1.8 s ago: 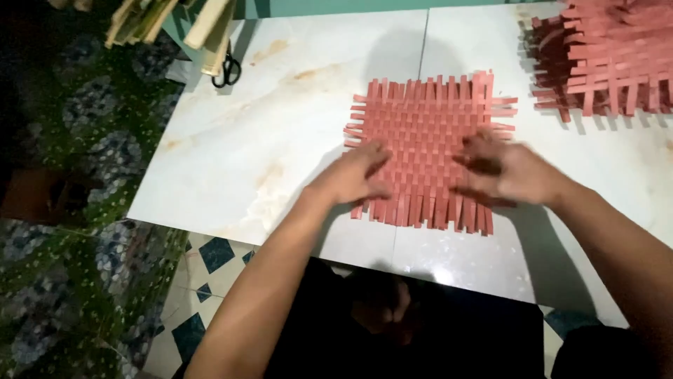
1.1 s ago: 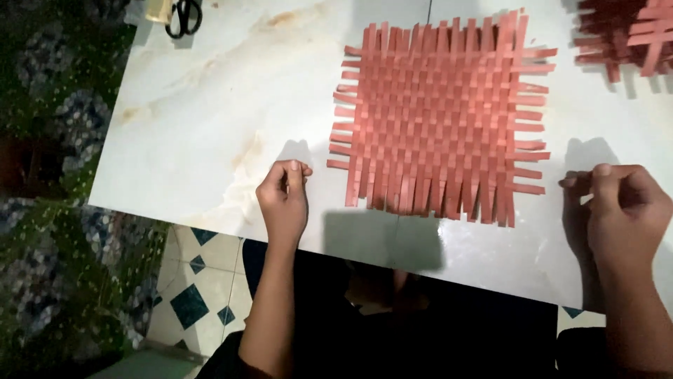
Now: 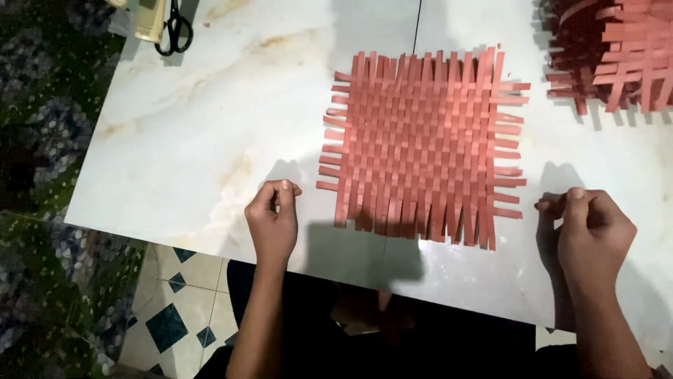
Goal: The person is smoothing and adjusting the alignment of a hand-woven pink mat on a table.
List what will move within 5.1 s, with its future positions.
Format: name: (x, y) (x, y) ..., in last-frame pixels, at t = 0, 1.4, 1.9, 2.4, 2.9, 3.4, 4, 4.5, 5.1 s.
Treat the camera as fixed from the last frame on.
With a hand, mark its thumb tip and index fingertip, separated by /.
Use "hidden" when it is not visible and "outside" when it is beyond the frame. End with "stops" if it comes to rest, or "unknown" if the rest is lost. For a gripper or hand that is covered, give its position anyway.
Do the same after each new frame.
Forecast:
left hand: (284, 183)/(296, 195) (284, 185)/(296, 197) (281, 187)/(280, 216) (264, 190)/(284, 206) (275, 206)/(290, 218) (277, 208)/(276, 221) (419, 197)/(435, 168) (465, 208)/(469, 180) (463, 209)/(469, 179)
right hand: (577, 187)/(558, 210) (577, 192)/(553, 206) (575, 193)/(552, 206) (579, 194)/(552, 209) (594, 204)/(589, 237) (600, 219)/(580, 227) (555, 150)/(544, 157) (537, 134)/(514, 159) (547, 86)/(552, 115)

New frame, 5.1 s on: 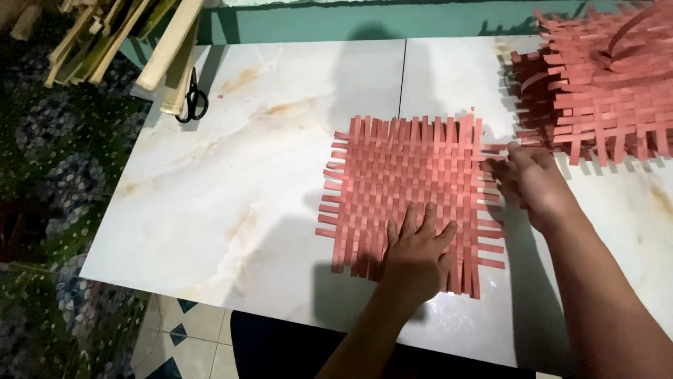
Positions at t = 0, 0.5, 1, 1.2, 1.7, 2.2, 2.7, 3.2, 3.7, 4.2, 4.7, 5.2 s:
left hand: (451, 253)/(454, 225) (450, 254)/(455, 226) (467, 266)/(453, 225) (467, 268)/(453, 224) stops
right hand: (511, 144)/(519, 168) (498, 146)/(500, 162) (531, 256)/(505, 269) (512, 280)/(493, 288) (490, 301)/(485, 283) (477, 292)/(473, 280) (476, 290)/(476, 285) (476, 286)/(475, 283) (475, 286)/(474, 282) (472, 288)/(473, 284) (479, 282)/(473, 279) (497, 197)/(479, 192)

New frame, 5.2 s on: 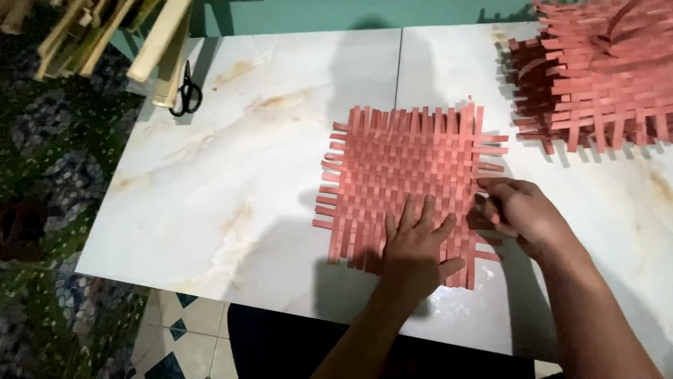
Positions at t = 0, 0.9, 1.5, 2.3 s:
right hand: (493, 186)/(475, 182) (494, 172)/(475, 162) (550, 226)/(538, 224) (507, 204)/(503, 203)

